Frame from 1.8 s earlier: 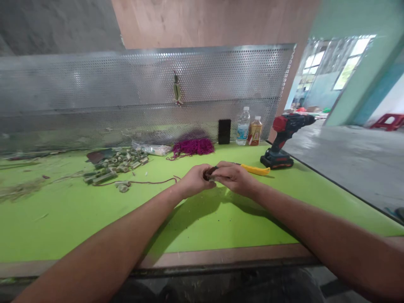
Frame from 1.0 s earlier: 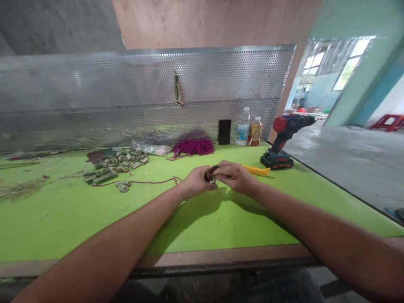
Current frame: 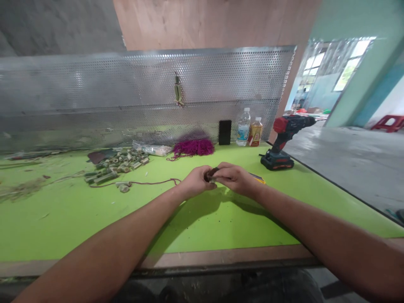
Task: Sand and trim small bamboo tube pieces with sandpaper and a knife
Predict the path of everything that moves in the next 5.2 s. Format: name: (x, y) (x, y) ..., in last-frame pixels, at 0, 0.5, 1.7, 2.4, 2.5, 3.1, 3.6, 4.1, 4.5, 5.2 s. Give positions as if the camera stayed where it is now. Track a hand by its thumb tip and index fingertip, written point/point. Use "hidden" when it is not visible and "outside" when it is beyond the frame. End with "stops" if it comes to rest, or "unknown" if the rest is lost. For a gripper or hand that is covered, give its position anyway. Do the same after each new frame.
folded brown sandpaper: (213, 172) (214, 175) (215, 167) (215, 168) (217, 165) (225, 160) (218, 164) (215, 167) (216, 168) (216, 164)
left hand: (217, 187)/(213, 180) (217, 187)/(214, 180) (217, 187)/(214, 179) (218, 186)/(215, 177) (218, 185)/(215, 177) (219, 183)/(219, 168) (220, 181)/(218, 172) (218, 182)/(216, 174) stops
right hand: (217, 178)/(212, 179) (217, 180)/(212, 182) (217, 178)/(213, 179) (217, 177)/(213, 178) (218, 175)/(213, 177) (223, 165)/(220, 166) (219, 173)/(215, 174) stops

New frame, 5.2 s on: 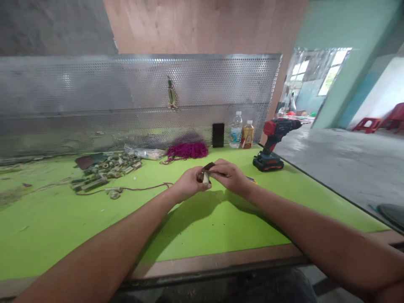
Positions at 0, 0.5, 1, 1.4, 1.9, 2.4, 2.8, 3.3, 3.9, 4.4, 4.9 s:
folded brown sandpaper: (210, 167) (209, 169) (208, 173) (210, 169) (209, 169) (207, 172) (209, 172) (210, 169) (207, 177) (216, 167) (211, 167)
left hand: (212, 186)/(209, 178) (212, 186)/(210, 179) (212, 187)/(210, 179) (212, 186)/(209, 178) (211, 187)/(209, 179) (211, 188)/(210, 179) (210, 188)/(205, 180) (209, 188)/(205, 181) (210, 188)/(207, 180) (213, 180)/(211, 164) (213, 187)/(208, 180)
right hand: (210, 177)/(207, 179) (210, 179)/(207, 181) (211, 179)/(207, 181) (210, 179)/(207, 181) (210, 179)/(207, 182) (210, 181)/(207, 184) (210, 178)/(207, 181) (211, 179)/(208, 182) (210, 181)/(206, 184) (214, 171)/(214, 173) (211, 177)/(209, 178)

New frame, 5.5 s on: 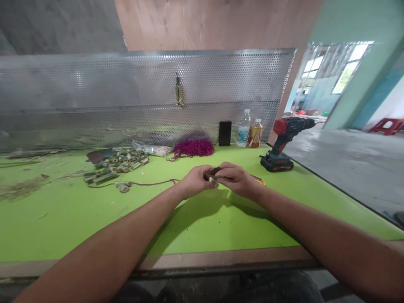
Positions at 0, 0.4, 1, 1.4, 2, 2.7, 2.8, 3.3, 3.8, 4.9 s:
short pale bamboo tube: (212, 178) (191, 158) (206, 175) stops
short pale bamboo tube: hidden (201, 177) (199, 172) (211, 173) (213, 179) (211, 179) (212, 177) (211, 177) (211, 177) (203, 166)
folded brown sandpaper: (215, 172) (229, 160) (225, 162) (220, 166) (216, 170) (213, 172) (216, 166) (215, 168) (216, 167) (226, 176)
left hand: (218, 183)/(215, 176) (197, 166)/(195, 158) (202, 179)/(203, 171) (218, 181)/(217, 173) (219, 185)/(213, 181) (218, 186)/(213, 181) (219, 185)/(212, 180) (218, 185)/(213, 180) (218, 185)/(214, 179) (209, 173)/(212, 163)
right hand: (218, 175)/(215, 177) (227, 163)/(226, 164) (224, 167)/(224, 170) (220, 172)/(216, 173) (217, 176)/(213, 179) (216, 179)/(212, 182) (217, 176)/(212, 178) (217, 178)/(212, 180) (217, 178)/(212, 180) (223, 164)/(216, 163)

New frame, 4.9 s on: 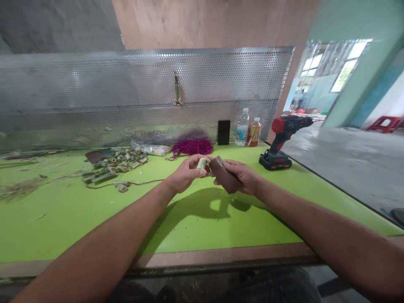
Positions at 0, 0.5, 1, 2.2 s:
short pale bamboo tube: (201, 165) (197, 157) (210, 165) (211, 174)
folded brown sandpaper: (225, 175) (217, 159) (228, 157) (216, 168)
left hand: (207, 172)/(211, 162) (203, 161)/(207, 156) (213, 171)/(217, 164) (221, 180)/(220, 175)
right hand: (222, 163)/(214, 162) (224, 162)/(224, 153) (228, 160)/(228, 147) (217, 172)/(214, 176)

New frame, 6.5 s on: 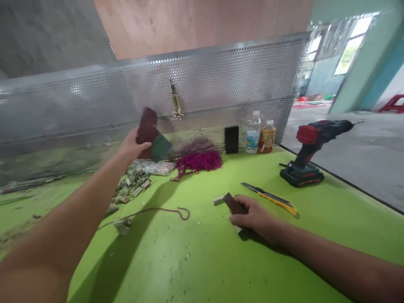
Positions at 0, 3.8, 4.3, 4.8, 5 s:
maroon and teal sandpaper sheets: (151, 137) (235, 166) stops
pile of green bamboo offcuts: (129, 187) (156, 183) (152, 189) (171, 186) (170, 188)
dark red cord: (158, 209) (162, 216) (167, 217) (176, 220) (178, 227)
left hand: (153, 143)/(147, 132) (139, 163)/(138, 169) (132, 176)/(132, 175) (159, 169)/(159, 166) (150, 185)/(149, 175)
right hand: (229, 219)/(232, 212) (230, 223)/(235, 217) (233, 226)/(234, 219) (235, 228)/(234, 220) (236, 229)/(233, 219)

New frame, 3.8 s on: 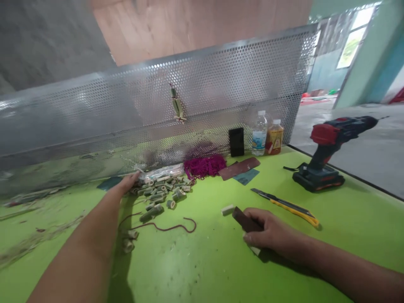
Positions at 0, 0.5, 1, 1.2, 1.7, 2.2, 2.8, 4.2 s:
folded brown sandpaper: (247, 222) (247, 225) (248, 226) (249, 227) (250, 228) (250, 228) (254, 228) (250, 229)
pile of green bamboo offcuts: (159, 192) (155, 199) (175, 195) (174, 198) (188, 189) (190, 188) (190, 189) (196, 208)
dark red cord: (167, 229) (173, 232) (182, 237) (185, 247) (193, 230) stops
left hand: (141, 172)/(140, 178) (134, 187)/(134, 185) (162, 177)/(162, 174) (153, 197)/(151, 184) (186, 209)/(173, 190) (167, 192)/(167, 183) (170, 198)/(167, 194) (134, 209)/(133, 206)
right hand: (244, 239)/(248, 231) (247, 243)/(247, 234) (250, 246)/(248, 235) (251, 247)/(247, 234) stops

